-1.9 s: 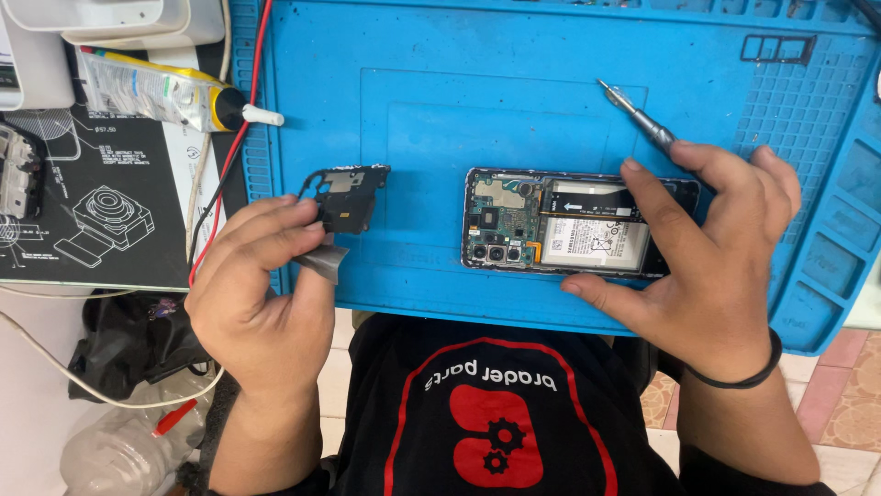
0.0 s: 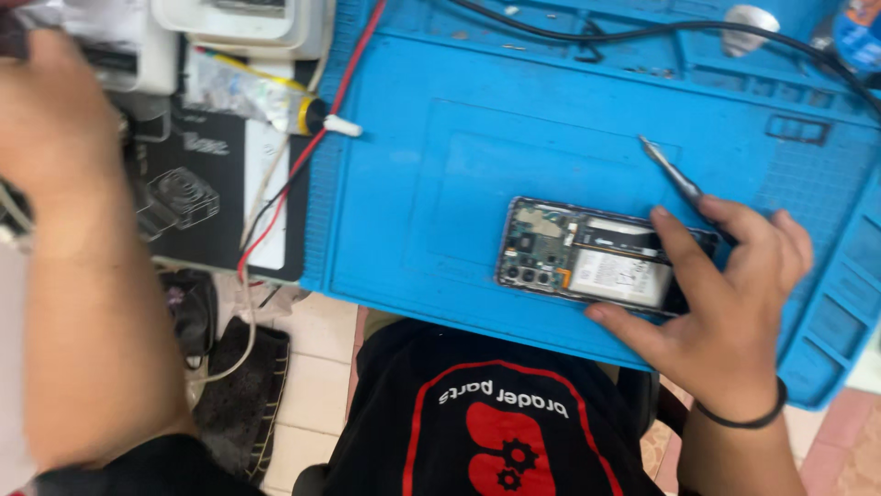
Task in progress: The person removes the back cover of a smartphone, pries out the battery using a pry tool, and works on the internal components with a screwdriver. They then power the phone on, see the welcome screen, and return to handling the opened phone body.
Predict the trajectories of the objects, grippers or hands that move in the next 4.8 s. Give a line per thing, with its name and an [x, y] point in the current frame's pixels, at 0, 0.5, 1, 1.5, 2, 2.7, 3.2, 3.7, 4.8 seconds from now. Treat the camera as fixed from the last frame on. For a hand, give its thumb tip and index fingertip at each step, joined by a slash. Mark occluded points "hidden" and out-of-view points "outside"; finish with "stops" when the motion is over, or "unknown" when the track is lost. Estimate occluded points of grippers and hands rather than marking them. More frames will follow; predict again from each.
opened smartphone: [610, 258] [610, 258] [610, 258] [590, 272] [767, 252] [735, 266] [723, 283] [723, 296] [717, 293]
right hand: [590, 309]/[664, 219] [579, 316]/[668, 219] [586, 341]/[635, 229] [580, 332]/[587, 216] outside/[734, 220] [872, 323]/[686, 228] [859, 349]/[664, 230] [855, 358]/[666, 243] [842, 340]/[669, 240]

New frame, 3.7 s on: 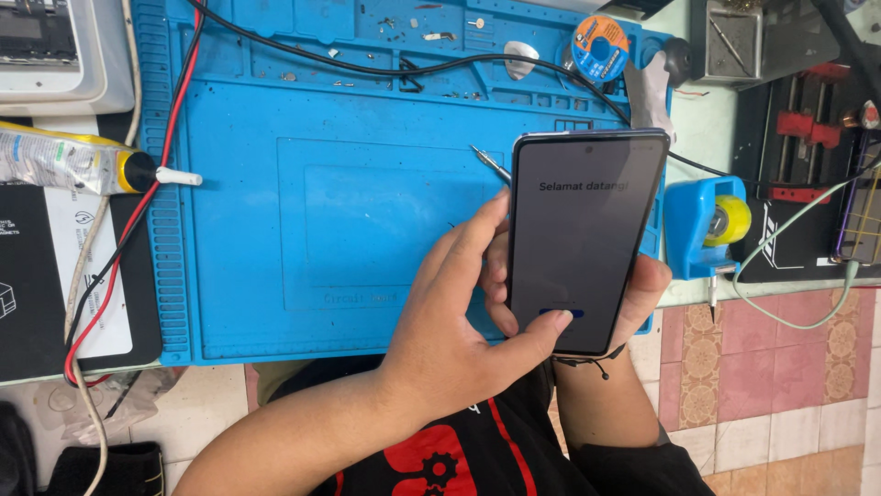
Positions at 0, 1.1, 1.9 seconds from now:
opened smartphone: [581, 244] [576, 244] [483, 254]
left hand: [557, 320]/[500, 189] [549, 334]/[494, 190] [401, 289]/[305, 172]
right hand: [669, 262]/[531, 215] [658, 253]/[532, 213] [482, 321]/[496, 210]

